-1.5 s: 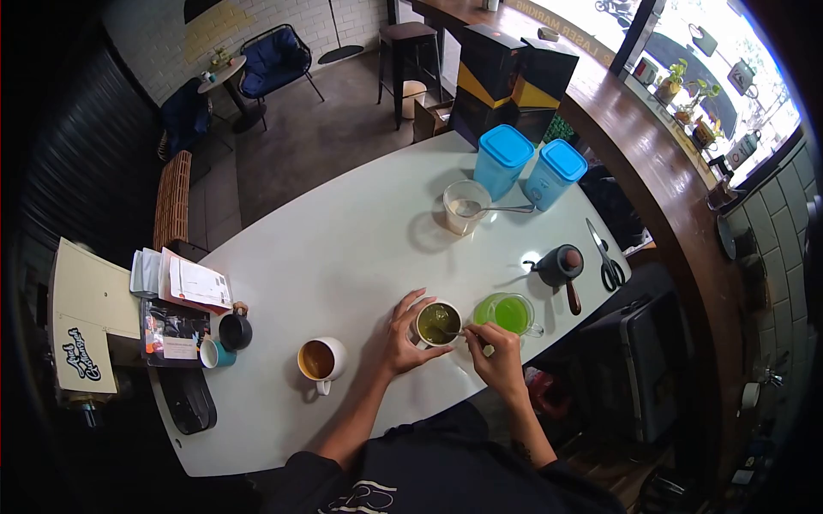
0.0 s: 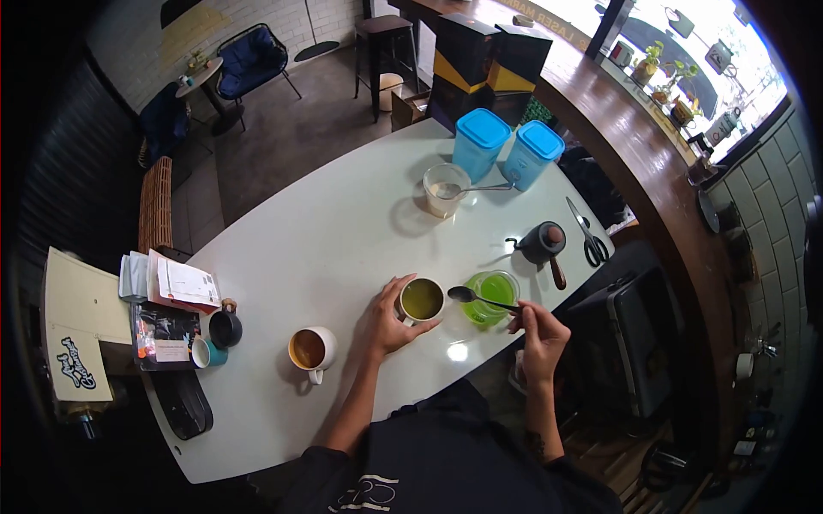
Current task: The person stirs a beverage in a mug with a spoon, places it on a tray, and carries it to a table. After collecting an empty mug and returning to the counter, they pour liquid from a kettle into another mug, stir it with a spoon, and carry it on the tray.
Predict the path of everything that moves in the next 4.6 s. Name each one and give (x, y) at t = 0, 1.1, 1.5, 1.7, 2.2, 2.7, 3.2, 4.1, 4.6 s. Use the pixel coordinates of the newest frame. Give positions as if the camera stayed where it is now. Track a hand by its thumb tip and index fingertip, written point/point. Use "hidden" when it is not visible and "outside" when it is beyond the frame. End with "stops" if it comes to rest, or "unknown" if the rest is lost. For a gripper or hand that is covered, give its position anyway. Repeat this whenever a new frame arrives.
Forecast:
metal spoon: (481, 299) (506, 302) (509, 299) (515, 299) (502, 299) (500, 301) (500, 301) hidden hidden
left hand: (436, 321)/(414, 277) (427, 321)/(401, 280) (409, 339)/(388, 306) (406, 341)/(394, 317) (406, 340)/(404, 329) (411, 341)/(406, 333) (452, 362)/(445, 358) outside outside
right hand: (523, 310)/(517, 303) (514, 304)/(514, 306) (516, 301)/(516, 302) (523, 303)/(520, 299) (501, 306)/(498, 302) (471, 323)/(469, 319) (518, 339)/(515, 336) outside outside

